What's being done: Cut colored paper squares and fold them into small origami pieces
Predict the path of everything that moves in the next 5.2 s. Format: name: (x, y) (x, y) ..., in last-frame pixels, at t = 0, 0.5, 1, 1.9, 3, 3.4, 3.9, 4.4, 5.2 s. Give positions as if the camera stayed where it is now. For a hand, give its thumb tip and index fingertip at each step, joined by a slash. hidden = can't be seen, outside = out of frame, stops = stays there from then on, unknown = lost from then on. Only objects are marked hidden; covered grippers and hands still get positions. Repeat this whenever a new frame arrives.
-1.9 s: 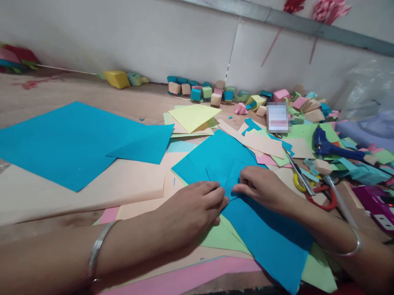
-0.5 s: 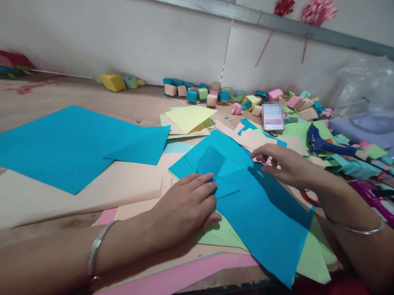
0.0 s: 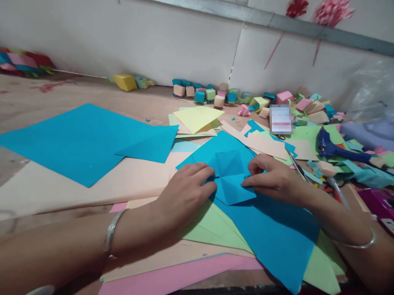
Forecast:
small folded blue paper: (230, 178) (227, 185) (224, 184) (224, 185) (224, 183) (225, 183) (231, 184) stops
left hand: (213, 189)/(213, 190) (208, 213)/(215, 205) (211, 216)/(214, 224) (218, 223)/(217, 220) (222, 227)/(223, 211) (222, 228)/(226, 212) (224, 218)/(222, 215) (223, 216)/(224, 199) (226, 230)/(229, 208)
right hand: (251, 184)/(243, 187) (242, 199)/(245, 199) (232, 190)/(242, 191) (230, 187)/(242, 189) (230, 192)/(241, 188) (239, 196)/(248, 183) (264, 174)/(243, 157) (256, 188)/(247, 195) (244, 193)/(251, 194)

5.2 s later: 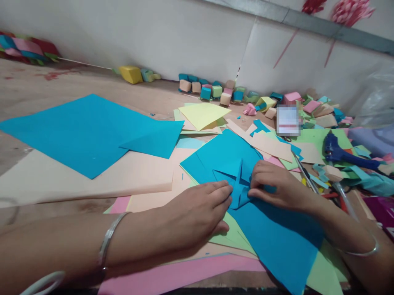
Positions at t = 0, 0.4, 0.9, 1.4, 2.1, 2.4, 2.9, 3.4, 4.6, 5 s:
left hand: (229, 230)/(232, 207) (230, 228)/(233, 211) (230, 227)/(230, 216) (228, 231)/(240, 207) (229, 229)/(240, 206) (230, 231)/(240, 206) (235, 233)/(244, 205) (230, 215)/(222, 215) (215, 187)/(213, 192) (224, 189)/(213, 195)
right hand: (249, 193)/(256, 195) (241, 188)/(251, 190) (240, 185)/(249, 186) (240, 187)/(250, 185) (239, 195)/(256, 185) (251, 190)/(267, 185) (252, 190)/(246, 178) (250, 193)/(243, 190) (245, 188)/(246, 195) (244, 188)/(250, 195)

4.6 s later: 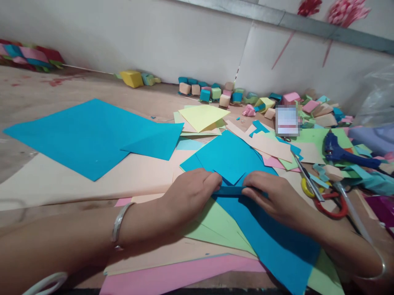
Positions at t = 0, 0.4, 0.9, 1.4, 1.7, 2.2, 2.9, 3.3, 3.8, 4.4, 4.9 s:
left hand: (214, 187)/(213, 192) (224, 189)/(213, 196) (220, 186)/(209, 195) (218, 187)/(206, 195) (218, 186)/(207, 195) (219, 185)/(206, 195) (219, 185)/(208, 196) (219, 185)/(208, 196) (217, 187)/(209, 197) (222, 189)/(209, 198) (221, 185)/(219, 189)
right hand: (244, 189)/(246, 196) (243, 188)/(250, 196) (240, 187)/(248, 192) (209, 217)/(206, 216) (201, 219)/(200, 223) (199, 229)/(199, 233) (195, 251)/(203, 259) outside/(216, 290) (208, 213)/(211, 228) (246, 190)/(245, 192) (245, 189)/(245, 195)

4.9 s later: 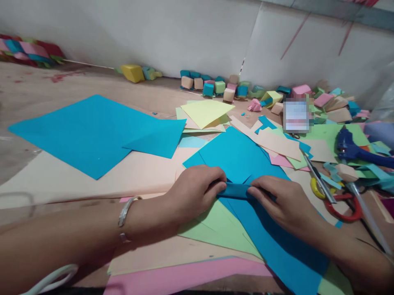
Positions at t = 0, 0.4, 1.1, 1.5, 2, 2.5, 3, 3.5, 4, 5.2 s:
small folded blue paper: (236, 184) (235, 183) (233, 181) (235, 191) (235, 191) (234, 194) (235, 195) (236, 194) (233, 179) (235, 206)
left hand: (225, 185)/(223, 188) (225, 187)/(222, 188) (224, 187)/(227, 170) (225, 195)/(227, 180) (224, 188)/(226, 190) (219, 183)/(221, 191) (224, 194)/(219, 199) (225, 204)/(227, 199) (232, 184)/(226, 163) (219, 221)/(238, 212)
right hand: (250, 189)/(251, 195) (246, 187)/(251, 193) (245, 185)/(244, 167) (247, 188)/(243, 185) (250, 187)/(249, 190) (251, 184)/(245, 189) (249, 194)/(244, 195) (255, 195)/(244, 189) (254, 187)/(248, 180) (259, 207)/(252, 211)

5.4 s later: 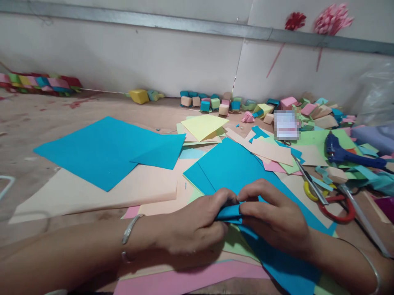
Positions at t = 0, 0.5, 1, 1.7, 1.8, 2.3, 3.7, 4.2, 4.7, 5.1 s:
small folded blue paper: (230, 213) (237, 202) (238, 201) (237, 200) (237, 199) (240, 195) (237, 200) (220, 176) (219, 173) (215, 171)
left hand: (224, 230)/(237, 216) (235, 214)/(224, 228) (238, 220)/(231, 222) (236, 218)/(224, 220) (235, 214)/(221, 222) (233, 201)/(234, 213) (228, 208)/(224, 205) (214, 182)/(213, 190) (210, 176)/(214, 183) (208, 175)/(213, 180)
right hand: (244, 212)/(243, 219) (250, 207)/(247, 206) (253, 197)/(254, 200) (253, 191)/(254, 196) (254, 190)/(254, 196) (252, 183)/(253, 189) (243, 203)/(246, 202) (220, 182)/(221, 168) (220, 175)/(221, 170) (222, 175)/(217, 169)

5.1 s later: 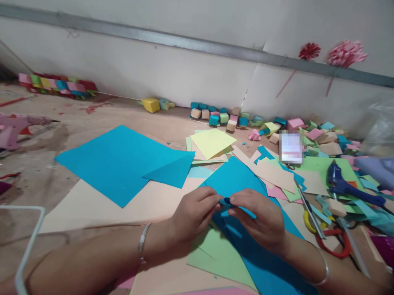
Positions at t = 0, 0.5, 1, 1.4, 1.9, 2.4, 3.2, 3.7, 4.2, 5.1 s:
small folded blue paper: (227, 203) (228, 207) (230, 212) (230, 209) (228, 210) (223, 228) (224, 208) (220, 190) (223, 187) (222, 198)
left hand: (220, 205)/(223, 208) (227, 211)/(228, 206) (225, 215)/(226, 216) (225, 212)/(227, 213) (225, 212)/(226, 213) (224, 215)/(223, 221) (226, 215)/(221, 209) unknown
right hand: (233, 210)/(230, 205) (234, 209)/(232, 218) (234, 215)/(235, 214) (233, 215)/(234, 209) (233, 211)/(234, 213) (233, 215)/(236, 223) (235, 201)/(236, 210) (237, 189)/(235, 190) (233, 191)/(232, 190) (244, 203)/(229, 200)

